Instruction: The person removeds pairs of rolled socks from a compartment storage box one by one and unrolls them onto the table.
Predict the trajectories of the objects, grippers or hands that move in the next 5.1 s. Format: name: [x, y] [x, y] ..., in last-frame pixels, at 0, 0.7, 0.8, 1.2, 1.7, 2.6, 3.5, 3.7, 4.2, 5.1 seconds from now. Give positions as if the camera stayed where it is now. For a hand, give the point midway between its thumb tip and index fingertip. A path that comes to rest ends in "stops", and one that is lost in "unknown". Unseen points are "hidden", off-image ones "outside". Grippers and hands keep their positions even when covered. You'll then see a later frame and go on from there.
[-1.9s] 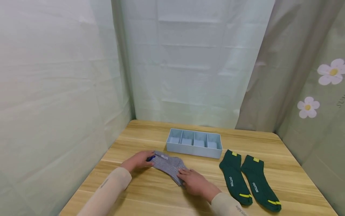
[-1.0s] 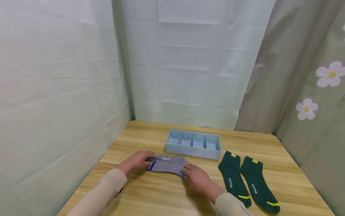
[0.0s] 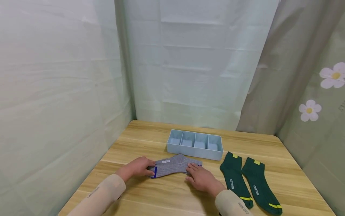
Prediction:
gray sock with blue trim: [173, 165] [174, 166] [173, 167] [168, 167] [166, 167] [166, 170] [162, 169] [163, 170] [161, 166] [158, 163]
gray sock with blue trim: hidden hidden hidden [168, 168] [166, 169] [165, 171] [161, 172] [162, 172] [160, 170] [158, 167]
left hand: [148, 171] [161, 166] [160, 167] [154, 171] [157, 164] [157, 166] [152, 164] [157, 163] [153, 161] [150, 155]
right hand: [180, 174] [177, 176] [176, 176] [174, 173] [165, 173] [160, 183] [159, 181] [156, 185] [159, 183] [158, 180]

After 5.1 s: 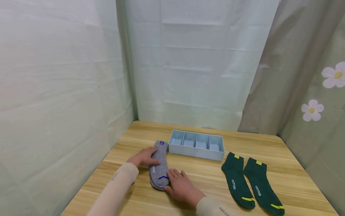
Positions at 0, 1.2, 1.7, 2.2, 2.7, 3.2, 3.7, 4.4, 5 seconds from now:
gray sock with blue trim: [160, 163] [158, 163] [158, 162] [157, 162] [155, 161] [153, 161] [141, 160] [140, 160] [137, 163]
left hand: [152, 156] [143, 158] [143, 157] [141, 154] [140, 154] [137, 155] [124, 156] [135, 159] [133, 164]

